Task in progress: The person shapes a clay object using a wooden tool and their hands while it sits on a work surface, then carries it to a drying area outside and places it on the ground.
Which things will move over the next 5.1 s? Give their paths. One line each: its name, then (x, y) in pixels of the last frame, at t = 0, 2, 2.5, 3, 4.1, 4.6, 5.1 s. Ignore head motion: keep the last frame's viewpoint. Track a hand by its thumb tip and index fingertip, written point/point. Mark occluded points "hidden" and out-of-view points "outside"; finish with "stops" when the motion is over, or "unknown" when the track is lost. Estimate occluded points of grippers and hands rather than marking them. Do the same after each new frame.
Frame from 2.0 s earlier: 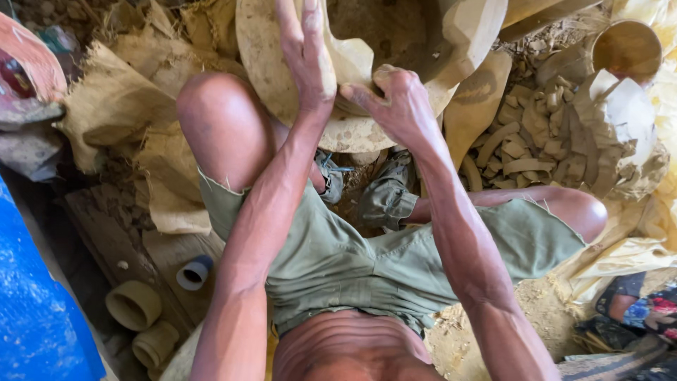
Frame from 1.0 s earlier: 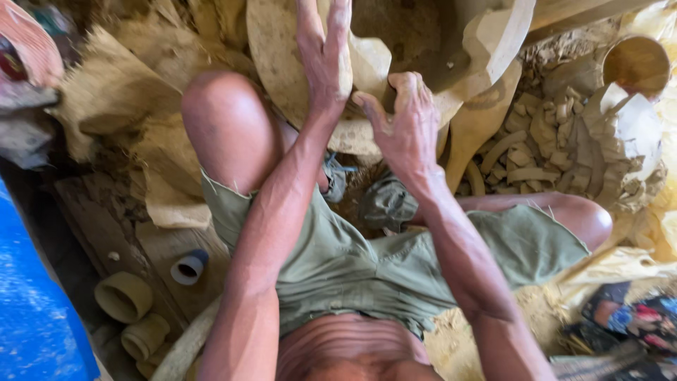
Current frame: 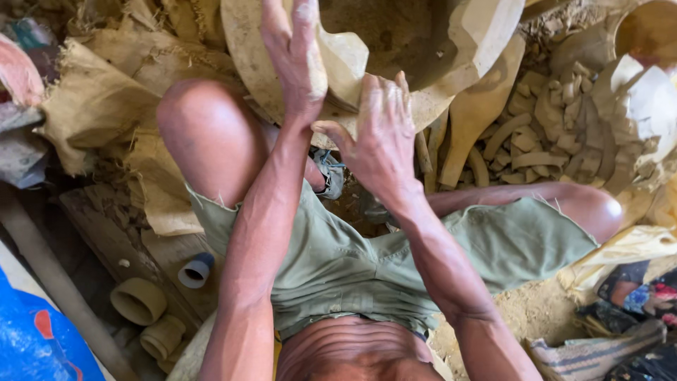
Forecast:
round clay stove: (407, 37) outside (390, 12) (395, 14) (381, 14) (378, 13) (371, 8)
left hand: (305, 1)/outside outside outside (311, 1)/outside outside (297, 3)/outside (290, 21)/outside

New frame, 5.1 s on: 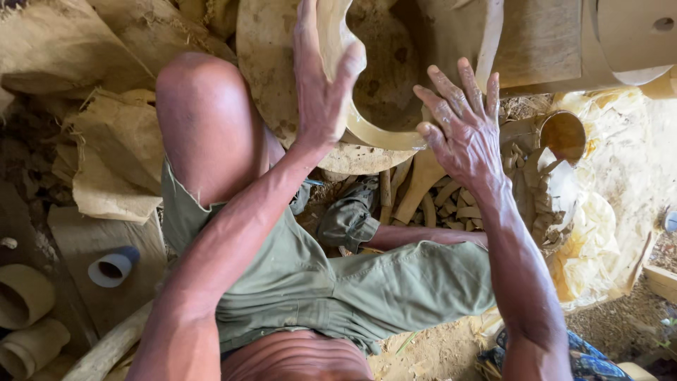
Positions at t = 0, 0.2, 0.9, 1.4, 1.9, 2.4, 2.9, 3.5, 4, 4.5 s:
round clay stove: (410, 53) (413, 57) (404, 47) (399, 43) (393, 36) (400, 35) (395, 36) (401, 49) (400, 44) (391, 39)
left hand: (344, 41)/outside (357, 47)/(310, 8) (335, 21)/outside (339, 24)/outside (337, 19)/outside (334, 18)/outside (333, 5)/outside (334, 6)/outside (331, 2)/outside (325, 1)/outside
right hand: (416, 128)/(418, 91) (432, 94)/(438, 90) (381, 112)/(391, 121) (355, 132)/(378, 128) (372, 124)/(374, 123) (354, 128)/(411, 135) (374, 106)/(389, 113) (379, 109)/(388, 113) (368, 105)/(379, 107) (364, 117)/(366, 118)

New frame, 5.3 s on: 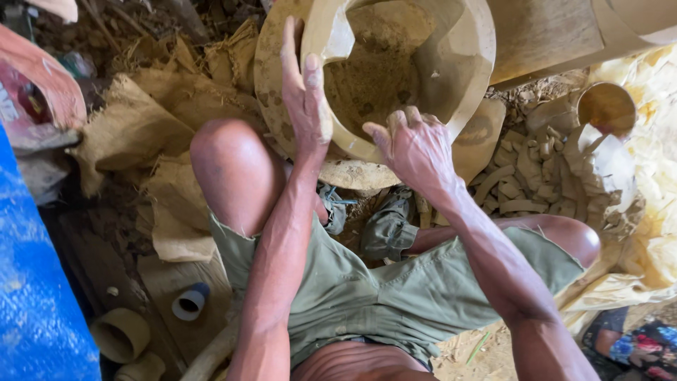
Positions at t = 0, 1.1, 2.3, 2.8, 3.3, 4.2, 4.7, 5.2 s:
round clay stove: (397, 66) (396, 72) (392, 81) (391, 75) (396, 70) (391, 65) (390, 75) (390, 65)
left hand: (308, 64)/(287, 24) (293, 52)/(272, 19) (320, 71)/(289, 42) (310, 64)/(280, 36) (284, 54)/(271, 36) (304, 62)/(287, 36) (295, 70)/(290, 43) (282, 70)/(282, 40)
right hand: (370, 128)/(398, 132) (375, 144)/(394, 137) (379, 185)/(407, 135) (457, 111)/(457, 76) (372, 173)/(379, 130) (396, 165)/(405, 118) (307, 160)/(353, 106) (358, 147)/(368, 114)

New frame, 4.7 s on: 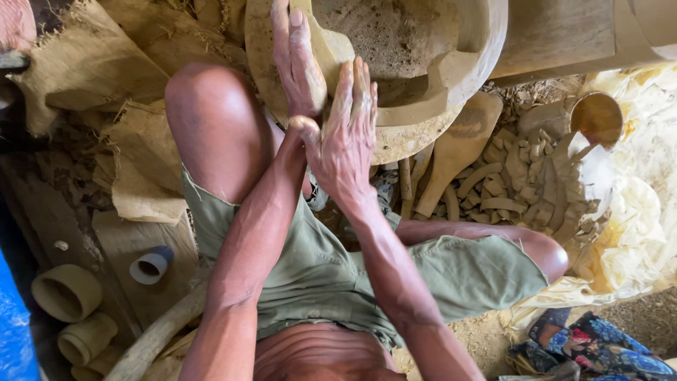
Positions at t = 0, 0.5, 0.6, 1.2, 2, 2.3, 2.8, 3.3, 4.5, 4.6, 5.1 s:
round clay stove: (402, 40) (402, 31) (405, 32) (403, 13) (401, 11) (402, 3) (407, 7) (401, 11) outside stops
left hand: (295, 18)/outside (279, 17)/outside (287, 16)/outside (310, 15)/outside (306, 8)/outside outside outside outside outside outside outside
right hand: (298, 125)/(355, 71) (354, 119)/(370, 84) (348, 113)/(358, 82) (401, 95)/(408, 70) (382, 68)/(392, 64) (394, 74)/(414, 78) (373, 64)/(397, 65) (364, 67)/(380, 69) (371, 53)/(397, 76) (375, 52)/(400, 80) (387, 69)/(410, 58)

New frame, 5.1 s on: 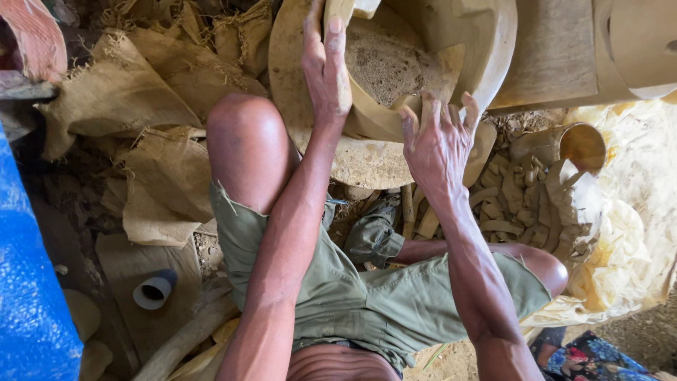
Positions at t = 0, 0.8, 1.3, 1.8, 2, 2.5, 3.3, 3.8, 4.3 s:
round clay stove: (421, 51) (428, 47) (424, 50) (420, 47) (408, 54) (434, 58) (446, 54) (459, 55) (440, 41)
round pottery turntable: (372, 91) (383, 89) (382, 90) (390, 90) (390, 90) (390, 90) (405, 96) (411, 100) (397, 86)
left hand: (333, 28)/outside (320, 15)/outside (337, 44)/(322, 4) (313, 45)/(308, 11) (309, 48)/(303, 10) (334, 26)/outside (372, 46)/outside (409, 58)/outside (390, 28)/outside
right hand: (407, 109)/(425, 99) (394, 116)/(431, 63) (365, 94)/(386, 96) (366, 127)/(385, 97) (434, 128)/(442, 88) (454, 138)/(492, 103) (473, 106)/(481, 74) (496, 76)/(557, 36) outside

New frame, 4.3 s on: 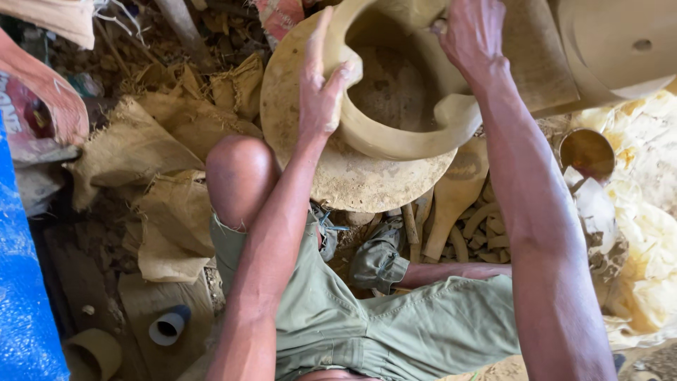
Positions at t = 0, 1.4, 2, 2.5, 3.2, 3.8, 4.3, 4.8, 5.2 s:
round clay stove: (402, 69) (411, 81) (408, 92) (400, 85) (396, 87) (414, 96) (420, 100) stops
round pottery turntable: (362, 114) (381, 141) (385, 150) (395, 137) (408, 139) (431, 149) (441, 154) stops
left hand: (346, 66)/(324, 11) (349, 65)/(332, 18) (357, 94)/(321, 37) (336, 88)/(319, 12) (343, 91)/(332, 4) (351, 87)/(373, 14) (351, 58)/(370, 34) (366, 64)/(381, 15) (357, 53)/(370, 8)
right hand: (447, 25)/(458, 17) (515, 111)/(494, 79) (499, 112)/(470, 89) (486, 109)/(457, 91) (472, 114)/(456, 107) (471, 140)/(473, 119) (469, 159)/(480, 140) stops

